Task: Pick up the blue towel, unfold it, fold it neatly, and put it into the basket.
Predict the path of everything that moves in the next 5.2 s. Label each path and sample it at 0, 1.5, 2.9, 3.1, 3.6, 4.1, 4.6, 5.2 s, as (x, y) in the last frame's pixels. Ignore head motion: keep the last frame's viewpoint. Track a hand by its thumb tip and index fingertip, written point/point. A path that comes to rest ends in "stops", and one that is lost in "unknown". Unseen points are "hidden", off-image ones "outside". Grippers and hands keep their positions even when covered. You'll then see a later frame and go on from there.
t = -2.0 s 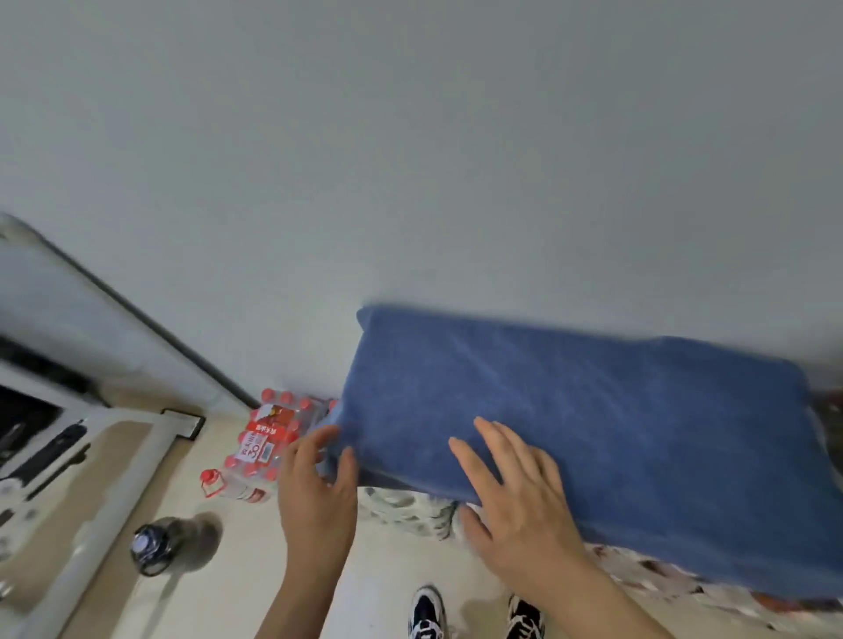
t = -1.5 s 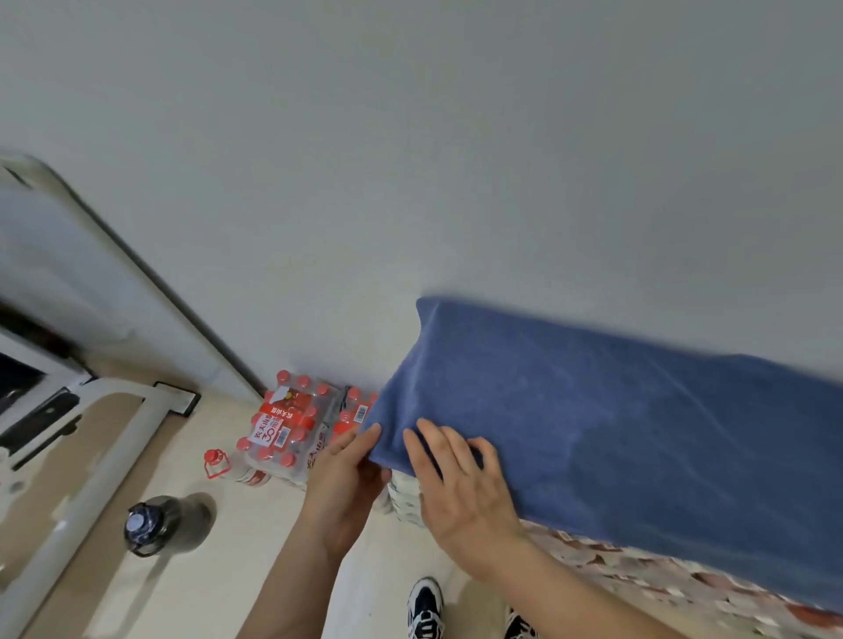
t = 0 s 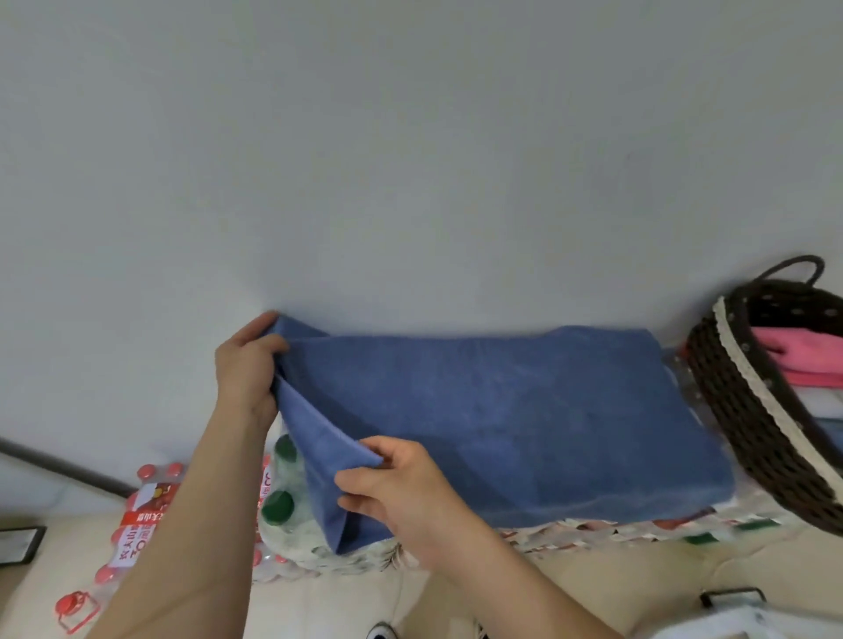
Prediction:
blue towel: (494, 428) (616, 425) (561, 470) (553, 465) (534, 451) (560, 445) (572, 445) (611, 441)
left hand: (286, 355)/(281, 320) (518, 487)/(499, 450) (436, 545)/(458, 536) (466, 430)/(476, 411) (636, 381)/(625, 380) (649, 377)/(661, 373) (665, 374)/(664, 370) (508, 384)/(454, 388)
right hand: (340, 481)/(338, 470) (721, 485)/(720, 493) (682, 546)/(688, 519) (669, 439)/(668, 440) (655, 384)/(658, 385) (659, 381)/(663, 380) (668, 374)/(676, 375) (727, 335)/(735, 327)

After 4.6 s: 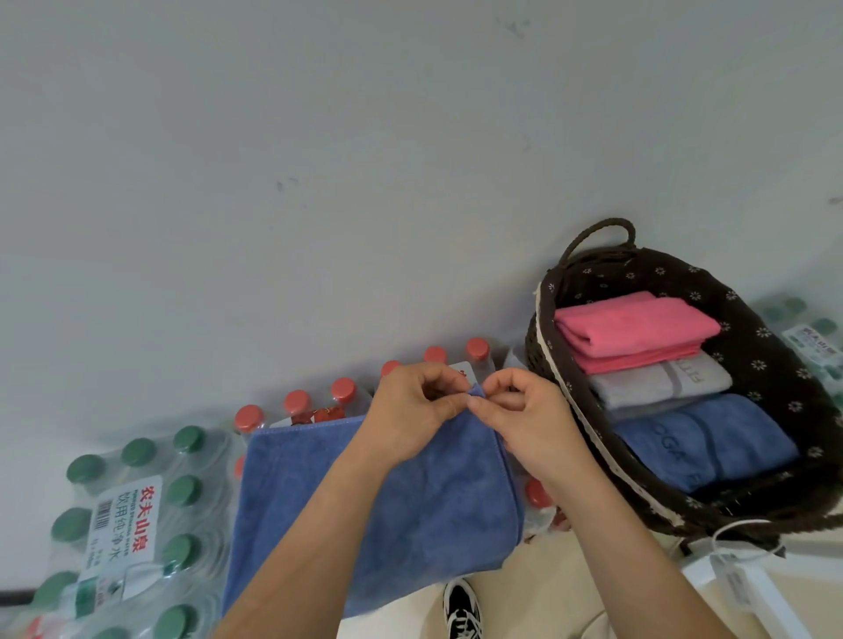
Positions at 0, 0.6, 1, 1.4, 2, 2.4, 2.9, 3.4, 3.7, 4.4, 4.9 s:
blue towel: (379, 505) (394, 508) (310, 467) (222, 286) (368, 495) (369, 517) (359, 548) (343, 551) (352, 509) (356, 474) (357, 471)
left hand: (470, 396)/(469, 392) (251, 474)/(217, 480) (29, 403)/(14, 401) outside outside outside outside outside (180, 510)/(185, 506) (214, 460)/(215, 452) (223, 452)/(228, 466)
right hand: (468, 398)/(477, 397) (497, 351)/(494, 343) (493, 197)/(492, 184) (537, 63)/(535, 19) (542, 565)/(533, 557) (553, 622)/(547, 615) (565, 638)/outside (537, 550)/(529, 547) (483, 419)/(475, 414) (457, 376)/(452, 374) (453, 371)/(453, 365)

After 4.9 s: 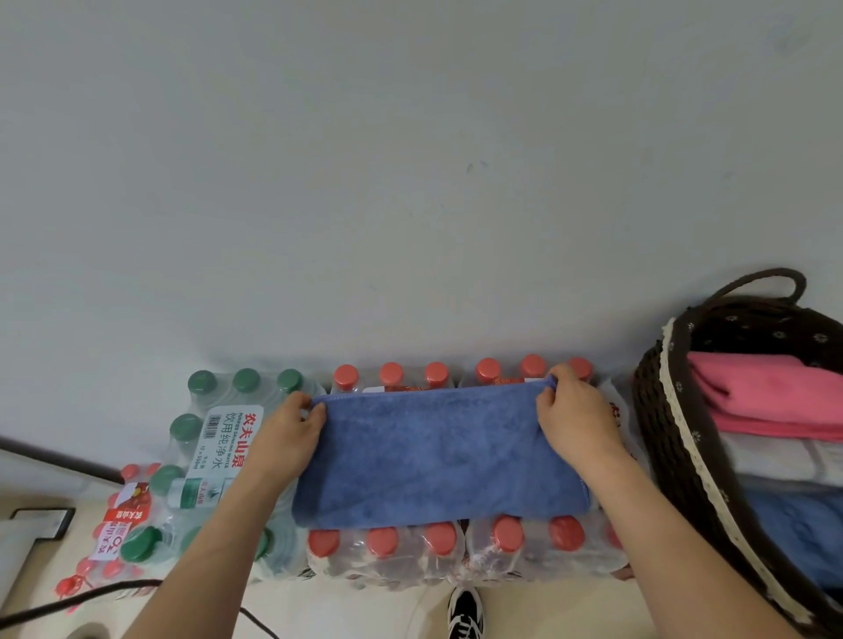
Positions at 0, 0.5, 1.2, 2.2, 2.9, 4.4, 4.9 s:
blue towel: (435, 455) (440, 454) (447, 324) (457, 449) (456, 450) (458, 457) (367, 470)
left hand: (320, 402)/(319, 415) (317, 420)/(332, 394) (289, 347)/(296, 326) (347, 462)/(353, 446) (318, 461)/(316, 443) (352, 457)/(342, 475) (242, 479)/(246, 460)
right hand: (550, 385)/(549, 378) (555, 397)/(534, 374) (599, 347)/(607, 333) (501, 518)/(513, 465) (485, 499)/(483, 476) (558, 464)/(571, 467) (331, 488)/(353, 432)

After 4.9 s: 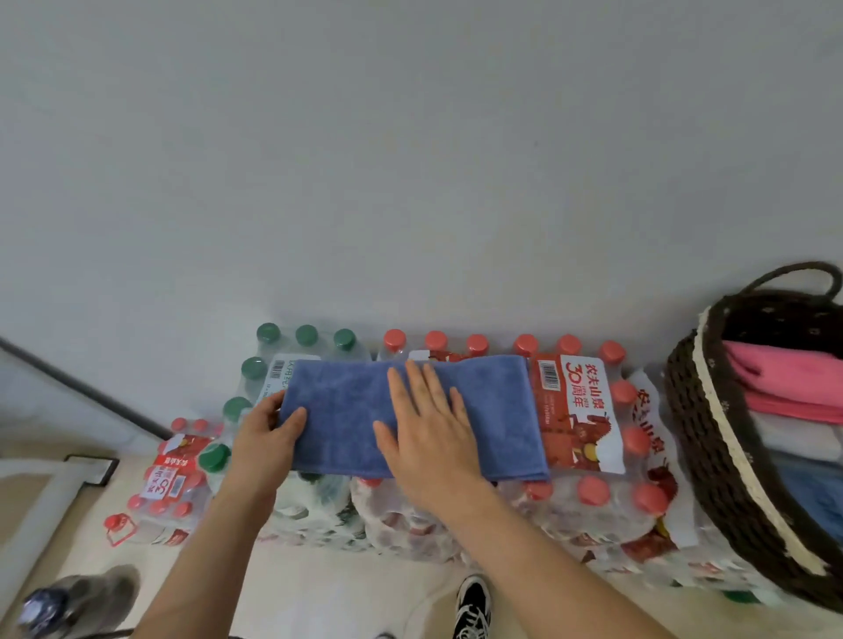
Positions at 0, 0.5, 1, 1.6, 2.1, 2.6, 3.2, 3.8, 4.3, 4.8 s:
blue towel: (411, 416) (409, 418) (458, 416) (451, 426) (440, 479) (435, 477) (429, 377) (425, 420) stops
left hand: (303, 410)/(307, 396) (382, 375)/(381, 332) (458, 488)/(456, 432) (466, 380)/(461, 356) (418, 437)/(395, 424) (438, 406)/(418, 401) (389, 405)/(413, 372) (399, 465)/(418, 438) (399, 441)/(401, 440) (389, 463)/(401, 431)
right hand: (381, 424)/(399, 384) (420, 360)/(407, 363) (494, 372)/(487, 361) (487, 386)/(516, 343) (444, 410)/(455, 392) (443, 445)/(451, 404) (473, 421)/(436, 361) (426, 413)/(415, 379) (416, 476)/(422, 434) (456, 454)/(427, 426)

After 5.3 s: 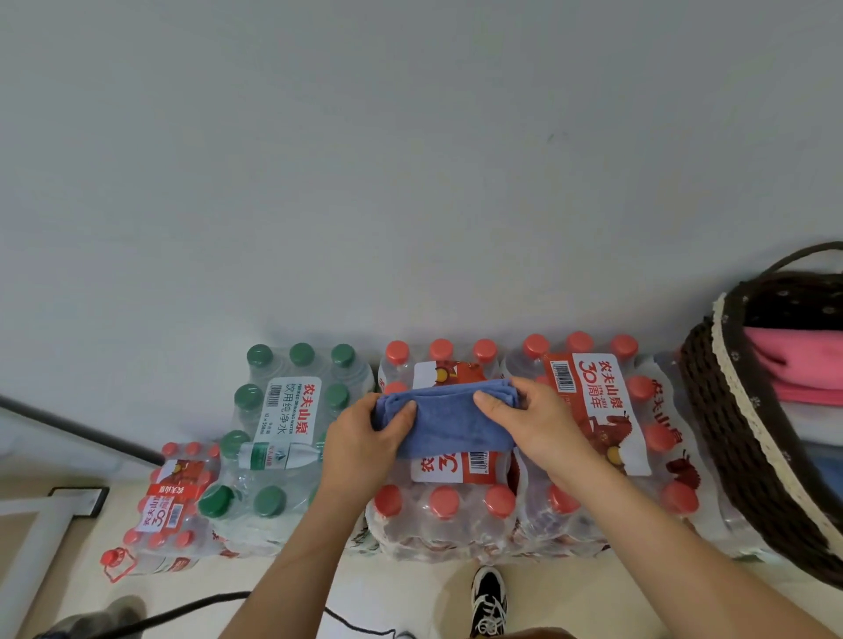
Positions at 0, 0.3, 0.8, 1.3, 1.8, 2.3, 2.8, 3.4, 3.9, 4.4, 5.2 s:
blue towel: (445, 420) (445, 417) (447, 428) (437, 476) (708, 494) outside outside outside outside outside outside
left hand: (409, 402)/(396, 418) (410, 393)/(398, 388) (417, 421)/(393, 415) (394, 421)/(401, 428) (654, 418)/(672, 447) outside outside outside outside outside outside
right hand: (477, 392)/(479, 397) (476, 392)/(490, 385) (476, 422)/(477, 390) (480, 458)/(472, 452) (817, 468)/(757, 438) outside outside outside outside outside outside

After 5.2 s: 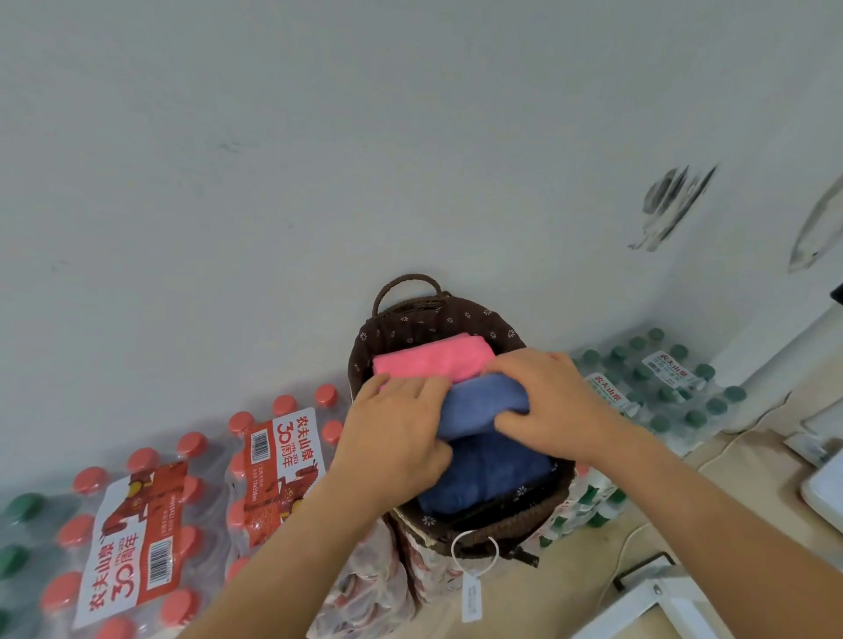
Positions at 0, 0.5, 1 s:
blue towel: (474, 406) (466, 427) (469, 428)
left hand: (432, 442)/(442, 403) (422, 406)/(422, 398) (449, 431)/(450, 415)
right hand: (503, 412)/(483, 381) (501, 386)/(508, 380) (491, 410)/(506, 406)

